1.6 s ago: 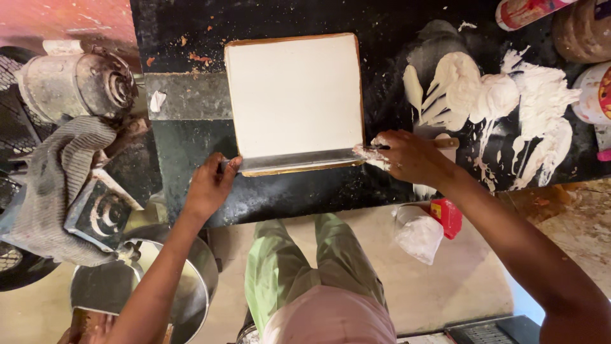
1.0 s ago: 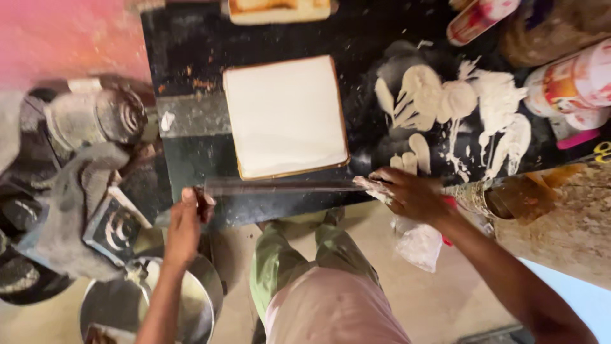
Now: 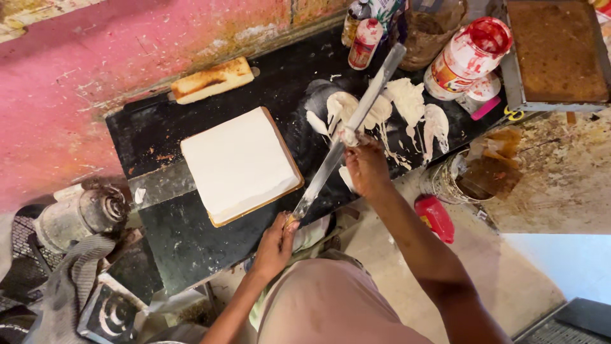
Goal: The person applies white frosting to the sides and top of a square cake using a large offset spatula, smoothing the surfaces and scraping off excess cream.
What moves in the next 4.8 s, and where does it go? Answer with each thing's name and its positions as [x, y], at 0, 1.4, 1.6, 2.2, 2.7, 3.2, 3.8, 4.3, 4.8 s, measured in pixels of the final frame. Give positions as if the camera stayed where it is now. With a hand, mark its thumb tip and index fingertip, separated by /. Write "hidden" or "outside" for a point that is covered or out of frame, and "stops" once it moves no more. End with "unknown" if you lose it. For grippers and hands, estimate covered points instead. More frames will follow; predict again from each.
long metal spatula with wooden handle: [342, 145] [338, 131] [336, 137] [303, 162] [291, 156] [283, 151] [282, 153] [286, 161] [300, 178]
left hand: [295, 223]/[294, 220] [332, 217]/[327, 205] [333, 231]/[323, 209] [182, 216]/[200, 211] [182, 217]/[207, 213] [182, 216]/[207, 211] [181, 214]/[205, 210] stops
right hand: [349, 142]/[352, 136] [329, 172]/[339, 145] [332, 168]/[341, 142] [309, 180]/[305, 166] [286, 155]/[284, 148] [273, 145]/[275, 145] [269, 146]/[272, 148] [275, 154]/[277, 154] [300, 183]/[298, 180]

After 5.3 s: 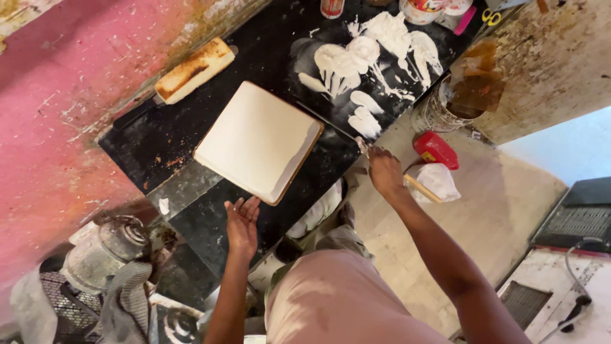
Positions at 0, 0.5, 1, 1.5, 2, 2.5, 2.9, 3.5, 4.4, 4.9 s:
long metal spatula with wooden handle: [358, 142] [369, 84] [357, 113] [351, 134] [382, 108] [352, 124] [351, 121] [321, 79] [354, 73] [352, 116]
square white-frosted cake: [259, 142] [259, 142] [259, 142] [259, 142] [259, 142] [284, 131] [277, 130] [273, 167] [274, 150] [266, 168]
left hand: [226, 205]/[243, 198] [371, 161]/[370, 165] [335, 179]/[333, 185] [332, 196]/[328, 193] [218, 132]/[229, 139] [219, 102]/[228, 127] [211, 98]/[219, 119] [219, 218]/[240, 205] [239, 186]/[244, 192] [245, 221]/[247, 220]
right hand: [375, 162]/[371, 151] [370, 117]/[369, 112] [393, 54]/[397, 47] [417, 36]/[409, 36] [362, 134]/[354, 136] [344, 140]/[339, 141] [342, 137]/[338, 138] [330, 107]/[324, 107] [366, 106]/[362, 92] [377, 140]/[366, 121]

